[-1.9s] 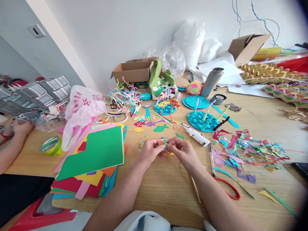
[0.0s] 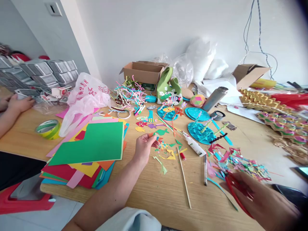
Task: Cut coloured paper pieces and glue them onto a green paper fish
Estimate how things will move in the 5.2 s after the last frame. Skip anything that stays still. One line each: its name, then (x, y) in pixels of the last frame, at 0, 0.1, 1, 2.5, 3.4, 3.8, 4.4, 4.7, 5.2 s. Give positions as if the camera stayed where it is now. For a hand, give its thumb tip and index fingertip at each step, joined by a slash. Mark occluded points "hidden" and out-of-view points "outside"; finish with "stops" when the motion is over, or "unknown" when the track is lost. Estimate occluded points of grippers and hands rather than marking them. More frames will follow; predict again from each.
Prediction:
red-handled scissors: hidden (218, 179) hidden (165, 153) (166, 154) (166, 154) (168, 154) stops

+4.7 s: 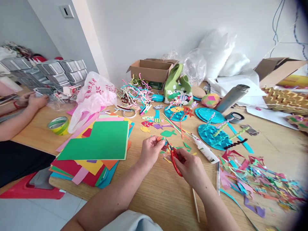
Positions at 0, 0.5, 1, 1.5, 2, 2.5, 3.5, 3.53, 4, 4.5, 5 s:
right hand: (169, 155)/(174, 160) (171, 156)/(174, 160) (170, 156)/(174, 160) (171, 156)/(175, 161) (173, 156)/(176, 161) (173, 157)/(177, 160) (173, 158)/(178, 160) (173, 158)/(178, 160) (174, 157)/(176, 158) stops

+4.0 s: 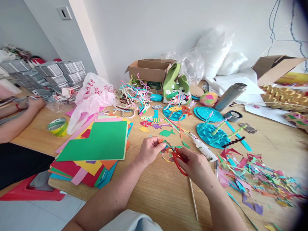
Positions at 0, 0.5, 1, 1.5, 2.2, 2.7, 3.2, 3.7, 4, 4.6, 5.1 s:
small orange and green paper fish: (163, 142) (163, 142) (163, 142) (162, 143) (167, 146) (170, 151) (171, 150) (168, 148) (157, 137) (161, 141) (171, 152)
red-handled scissors: (178, 158) (178, 158) (179, 158) (179, 158) (186, 153) (185, 153) (186, 152) (187, 152) (167, 186) (167, 194) (167, 194)
left hand: (168, 144)/(167, 147) (168, 144)/(167, 147) (169, 144)/(167, 147) (169, 144)/(167, 147) (172, 148)/(172, 148) (174, 152)/(174, 151) (171, 148)/(173, 151) (170, 148)/(169, 147) (161, 138)/(159, 138) (165, 143)/(164, 144) (174, 153)/(172, 155)
right hand: (172, 156)/(175, 157) (174, 156)/(175, 157) (174, 156)/(176, 157) (174, 156)/(177, 160) (176, 149)/(177, 149) (174, 150)/(179, 150) (174, 151)/(179, 149) (177, 153)/(181, 153) (171, 188)/(169, 189) (170, 170)/(169, 175) (173, 151)/(174, 156)

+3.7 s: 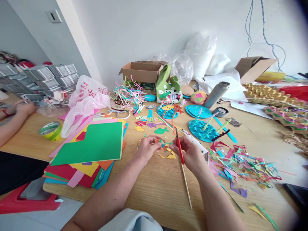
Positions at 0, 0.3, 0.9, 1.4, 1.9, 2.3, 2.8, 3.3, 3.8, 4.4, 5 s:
small orange and green paper fish: (162, 144) (152, 135) (156, 138) (165, 147) (165, 146) (155, 141) (156, 144) (161, 144) stops
red-handled scissors: (179, 146) (163, 181) (163, 188) stops
white glue tube: (197, 144) (197, 144) (197, 144) (197, 144) (197, 144) (197, 144) (189, 141) (195, 132) (186, 142) (181, 145) (179, 147)
left hand: (164, 144)/(163, 144) (155, 136)/(154, 136) (159, 139)/(158, 141) (168, 148)/(166, 150) (166, 146)/(164, 148) (156, 138)/(155, 139) (157, 138)/(156, 140) (163, 142)/(160, 143) (161, 142)/(157, 143) (159, 144)/(156, 144) (162, 144)/(157, 145)
right hand: (170, 148)/(174, 148) (167, 182)/(165, 183) (164, 165)/(163, 170) (167, 147)/(168, 151) (168, 145)/(168, 151) (162, 159)/(161, 163) (181, 143)/(180, 137) (193, 138)/(199, 131) (179, 144)/(186, 135) (173, 146)/(180, 142) (171, 148)/(178, 144)

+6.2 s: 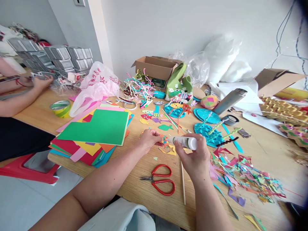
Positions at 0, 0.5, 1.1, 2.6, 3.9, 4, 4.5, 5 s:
white glue tube: (185, 142) (186, 142) (198, 141) (200, 151) stops
left hand: (166, 140)/(161, 138) (166, 140)/(162, 139) (163, 137)/(158, 136) (160, 133)/(157, 133) (170, 141)/(165, 140) (170, 141)/(165, 140) (169, 141)/(166, 140) (170, 141)/(167, 142)
right hand: (176, 142)/(185, 139) (177, 141)/(185, 138) (196, 143)/(202, 142) (159, 159)/(158, 160) (172, 140)/(172, 144) stops

